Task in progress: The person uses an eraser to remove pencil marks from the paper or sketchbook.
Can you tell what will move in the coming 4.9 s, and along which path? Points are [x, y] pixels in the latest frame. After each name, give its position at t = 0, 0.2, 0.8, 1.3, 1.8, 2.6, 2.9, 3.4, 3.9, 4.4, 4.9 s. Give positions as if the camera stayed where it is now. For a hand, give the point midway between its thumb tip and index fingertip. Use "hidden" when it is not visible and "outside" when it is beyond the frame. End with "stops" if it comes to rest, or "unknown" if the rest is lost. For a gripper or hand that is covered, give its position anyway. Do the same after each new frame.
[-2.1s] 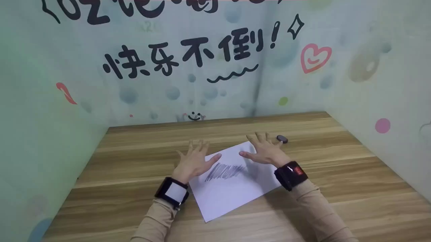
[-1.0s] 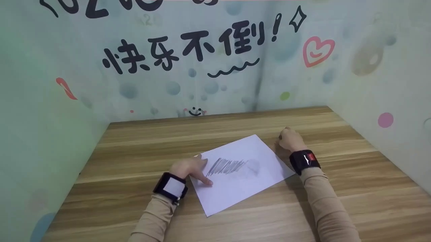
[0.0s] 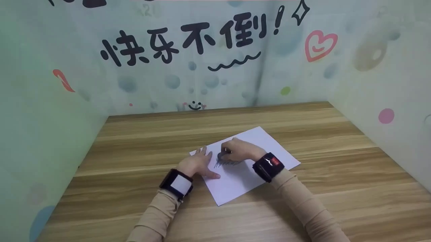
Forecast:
small dark eraser: [224, 154] [217, 155] [216, 161] [215, 163] [216, 164] [214, 163] [213, 163] [214, 161] stops
right hand: [222, 151] [215, 155] [214, 159] [214, 162] [214, 163] [212, 163] [214, 163] [216, 162] stops

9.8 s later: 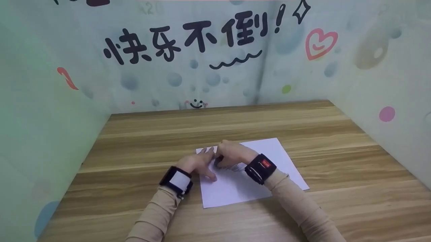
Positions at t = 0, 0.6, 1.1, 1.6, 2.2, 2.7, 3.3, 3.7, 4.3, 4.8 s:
small dark eraser: [219, 159] [218, 159] [217, 160] [219, 162] [218, 161] [219, 164] [218, 161] [221, 151] [217, 158] [218, 158]

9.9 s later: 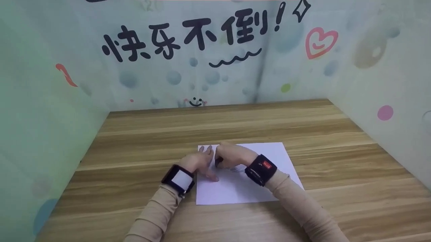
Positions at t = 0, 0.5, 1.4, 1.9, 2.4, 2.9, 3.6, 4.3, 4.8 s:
small dark eraser: [219, 161] [219, 161] [222, 152] [224, 147] [223, 150] [224, 150] [224, 150] [222, 154] [223, 153]

